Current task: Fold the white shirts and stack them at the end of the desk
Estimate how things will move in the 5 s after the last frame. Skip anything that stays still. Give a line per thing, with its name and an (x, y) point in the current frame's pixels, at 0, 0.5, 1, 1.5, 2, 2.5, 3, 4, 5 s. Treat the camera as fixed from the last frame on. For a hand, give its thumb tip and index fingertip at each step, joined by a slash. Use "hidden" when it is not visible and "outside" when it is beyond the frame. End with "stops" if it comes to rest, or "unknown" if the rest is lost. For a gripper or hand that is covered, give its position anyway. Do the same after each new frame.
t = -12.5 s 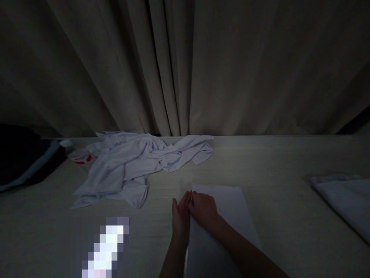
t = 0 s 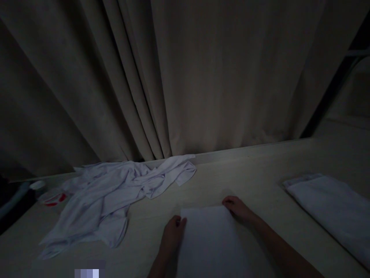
folded white shirt: (211, 249) (210, 250) (211, 253) (201, 253) (202, 256) (203, 258) (203, 255) (204, 262) (207, 272)
left hand: (186, 217)/(184, 222) (184, 213)/(181, 218) (187, 212)/(184, 218) (175, 207)/(174, 209) (189, 221)/(185, 210) (190, 225)/(181, 210) (191, 227)/(183, 210) (189, 273)/(182, 247) outside
right hand: (225, 204)/(223, 205) (226, 204)/(225, 208) (224, 203)/(224, 208) (214, 198)/(214, 201) (204, 216)/(203, 205) (206, 220)/(208, 204) (205, 223)/(206, 205) (218, 254)/(217, 228) outside

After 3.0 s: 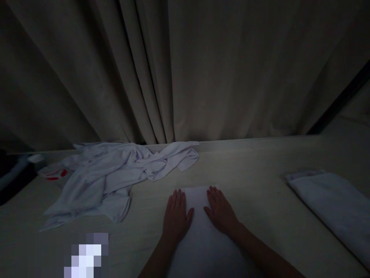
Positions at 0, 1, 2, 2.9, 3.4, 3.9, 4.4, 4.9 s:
folded white shirt: (202, 236) (204, 243) (206, 251) (205, 251) (206, 249) stops
left hand: (192, 211)/(185, 194) (189, 251)/(184, 228) outside outside outside outside outside outside
right hand: (206, 208)/(208, 192) (217, 237)/(217, 213) outside outside outside outside outside outside

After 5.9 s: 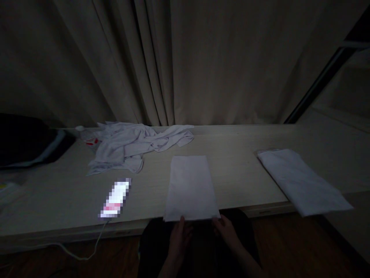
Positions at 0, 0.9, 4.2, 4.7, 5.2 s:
left hand: (184, 217)/(186, 220) (211, 212)/(212, 215) unknown
right hand: (213, 216)/(213, 221) (215, 222)/(212, 223) (171, 165)/(170, 156) (167, 169)/(172, 161) (193, 164)/(197, 157)

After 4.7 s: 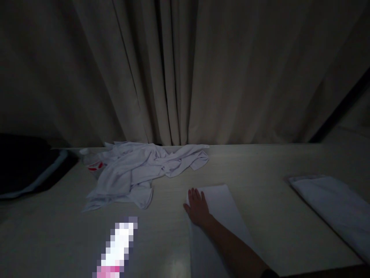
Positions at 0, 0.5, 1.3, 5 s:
folded white shirt: (219, 229) (215, 225) (217, 224) outside
right hand: (186, 204)/(190, 190) (216, 195)/(220, 185) (217, 195)/(222, 184) unknown

